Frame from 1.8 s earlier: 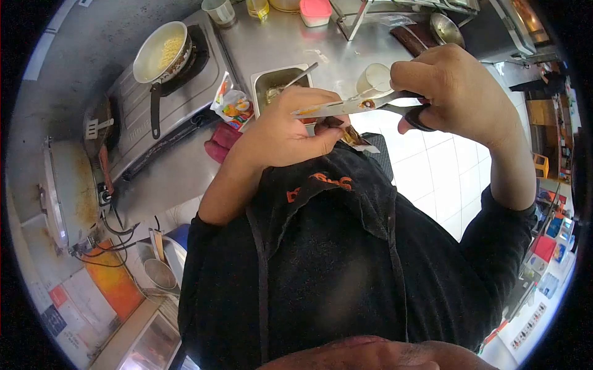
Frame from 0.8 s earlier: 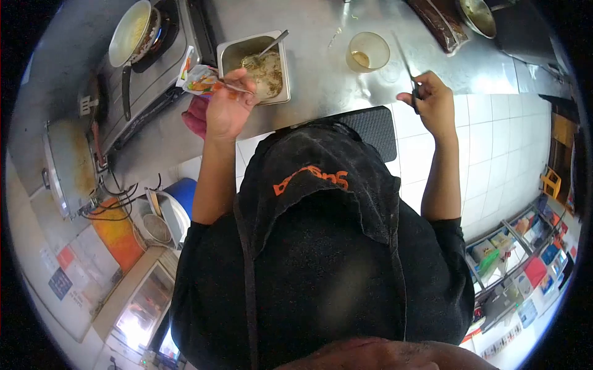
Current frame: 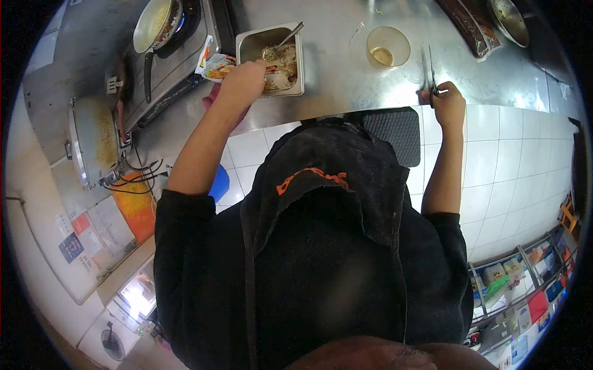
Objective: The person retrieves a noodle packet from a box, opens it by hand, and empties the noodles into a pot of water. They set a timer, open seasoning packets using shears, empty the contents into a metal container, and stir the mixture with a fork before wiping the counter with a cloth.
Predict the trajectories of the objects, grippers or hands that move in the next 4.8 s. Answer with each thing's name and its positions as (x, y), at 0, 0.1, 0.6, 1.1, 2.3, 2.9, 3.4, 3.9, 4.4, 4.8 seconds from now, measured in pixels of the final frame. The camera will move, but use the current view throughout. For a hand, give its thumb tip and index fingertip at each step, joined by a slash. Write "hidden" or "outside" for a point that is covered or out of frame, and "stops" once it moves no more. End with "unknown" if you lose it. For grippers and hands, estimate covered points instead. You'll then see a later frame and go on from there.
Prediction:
black-handled scissors: (432, 81) (430, 80) (428, 71) stops
small seasoning sachet: (270, 68) (268, 70) (273, 68) (270, 65) (270, 64) (271, 64) (266, 61) (263, 66) (257, 34) (363, 17)
left hand: (257, 73)/(255, 72) (256, 74)/(254, 74) (265, 73)/(257, 74) (269, 71)/(259, 71) (265, 66)/(263, 64) (270, 64)/(262, 69) (265, 63)/(257, 68) (265, 67)/(254, 74) (279, 47)/(266, 40) (361, 29)/(354, 16)
right hand: (429, 92)/(440, 91) (424, 90)/(437, 91) (426, 83)/(436, 83) (422, 81)/(436, 82) (428, 84)/(436, 83) (426, 83)/(437, 83) (423, 82)/(436, 83) (422, 82)/(436, 83) (423, 82)/(436, 83) (426, 82)/(437, 78)

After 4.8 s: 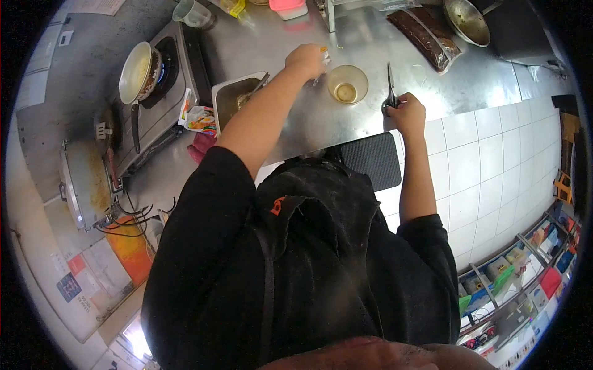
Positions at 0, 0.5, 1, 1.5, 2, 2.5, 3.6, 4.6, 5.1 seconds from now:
small seasoning sachet: (324, 55) (327, 56) (321, 59) (320, 58) (255, 90) (216, 129) (195, 109) (180, 120) hidden
colorful instant noodle wrapper: (196, 116) (196, 116) (196, 116) (196, 116) (196, 116) (196, 116) (194, 118) (191, 120) (179, 127)
dark pink cloth: (201, 148) (201, 148) (201, 148) (201, 148) (201, 148) (201, 148) (201, 148) (201, 148) (205, 160)
left hand: (324, 68)/(316, 56) (328, 69)/(320, 59) (319, 69)/(313, 61) (321, 70)/(314, 62) (284, 108)/(261, 97) (197, 145)/(221, 117) (179, 125)/(175, 119) (173, 129)/(175, 130) (165, 138)/(166, 139)
right hand: (390, 108)/(400, 102) (390, 105)/(398, 100) (402, 119)/(408, 113) (404, 125)/(409, 121) (311, 128)/(315, 108) (249, 148)/(248, 143) (200, 109)/(201, 105) (185, 124)/(181, 120) (213, 145)/(218, 142)

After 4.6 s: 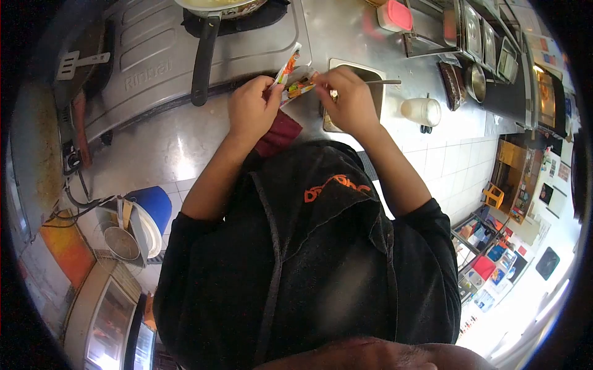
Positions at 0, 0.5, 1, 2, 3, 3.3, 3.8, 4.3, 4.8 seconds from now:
colorful instant noodle wrapper: (294, 81) (275, 85) (267, 87) (258, 102) (265, 110) (239, 134) (222, 150) (219, 138) (269, 138)
dark pink cloth: (279, 133) (271, 137) (271, 133) (276, 135) (276, 135) (269, 125) (256, 128) (409, 142) (400, 80)
left hand: (281, 86)/(274, 86) (262, 93)/(256, 96) (252, 95)/(249, 99) (234, 110)/(236, 109) (243, 119)/(245, 113) (209, 146)/(210, 140) (190, 171)/(190, 164) (181, 167)/(177, 159) (220, 175)/(210, 164)
right hand: (322, 90)/(318, 81) (285, 120)/(287, 116) (287, 117)/(288, 117) (322, 88)/(313, 79) (305, 97)/(293, 77) (284, 136)/(280, 115) (258, 137)/(252, 130) (403, 150)/(413, 136) (388, 85)/(402, 72)

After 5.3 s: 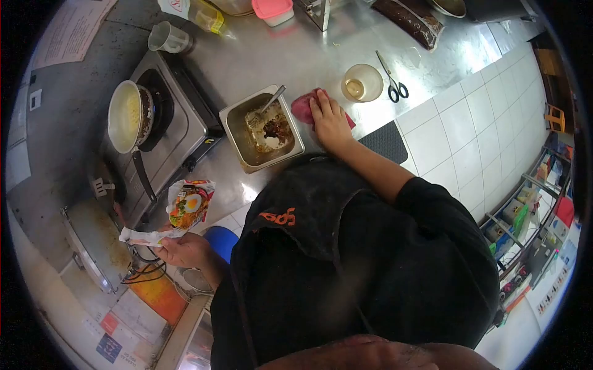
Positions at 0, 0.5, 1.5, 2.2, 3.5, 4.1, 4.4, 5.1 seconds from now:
colorful instant noodle wrapper: (185, 207) (198, 202) (256, 169) (282, 175) (300, 168) (319, 175) (313, 178) (323, 194)
left hand: (158, 242)/(159, 233) (168, 236)/(161, 227) (215, 206)/(208, 191) (254, 194)/(262, 141) (291, 171)/(289, 164) (310, 184)/(315, 166) (327, 190)/(313, 167) (335, 223)/(328, 205)
right hand: (315, 119)/(315, 96) (303, 114)/(297, 94) (309, 158)/(306, 116) (292, 162)/(277, 161) (314, 153)/(296, 161) (302, 180)/(290, 171) (309, 169)/(296, 163) (324, 191)/(316, 179)

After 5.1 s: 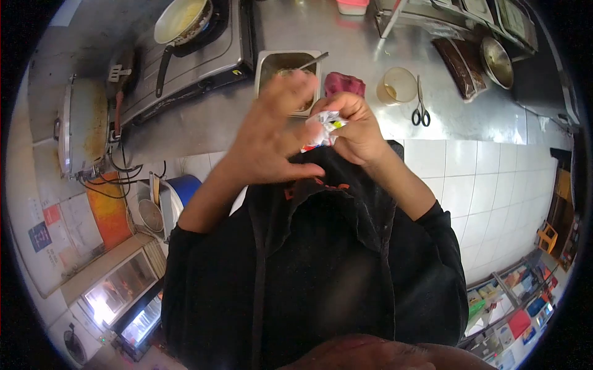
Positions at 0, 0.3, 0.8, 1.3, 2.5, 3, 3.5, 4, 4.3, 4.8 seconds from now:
metal fork: (309, 64) (309, 64) (309, 64) (309, 66) (158, 6) (180, 9) (222, 74) (258, 128) (266, 143) (300, 117)
square metal container: (289, 81) (289, 81) (289, 81) (289, 81) (289, 81) (289, 81) (289, 81) (287, 82) (287, 83) (266, 95)
left hand: (322, 166)/(329, 124) (311, 143)/(312, 119) (182, 132)/(178, 143) (157, 138)/(160, 133) (167, 134)/(165, 139) (166, 134)/(165, 139) (200, 121)/(196, 122) (267, 90)/(267, 97) (267, 90)/(271, 95) (249, 106)/(255, 107)
right hand: (327, 128)/(326, 110) (288, 124)/(279, 119) (319, 55)/(320, 42) (325, 57)/(335, 48) outside outside (274, 107)/(268, 95) (248, 164)/(239, 150) (255, 177)/(249, 168) (327, 126)/(326, 122)

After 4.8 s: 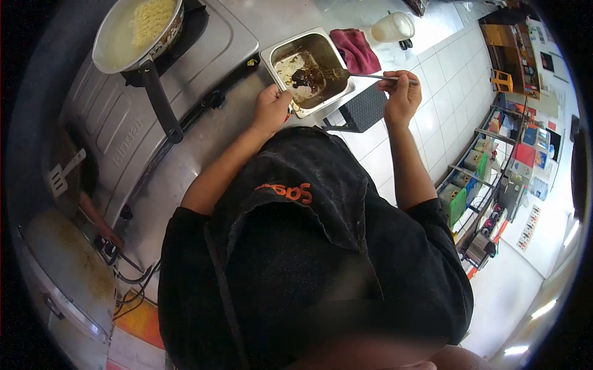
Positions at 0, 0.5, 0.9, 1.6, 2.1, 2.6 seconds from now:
metal fork: (369, 76) (391, 68) (338, 62) outside outside (331, 51)
left hand: (291, 91)/(296, 90) (287, 92)/(293, 91) (284, 89)/(281, 105) (183, 200)/(184, 211) (187, 202)/(187, 214) (188, 200)/(188, 211)
right hand: (405, 75)/(397, 72) (427, 68)/(419, 64) (380, 68)/(368, 64) outside outside (354, 37)/(345, 34)

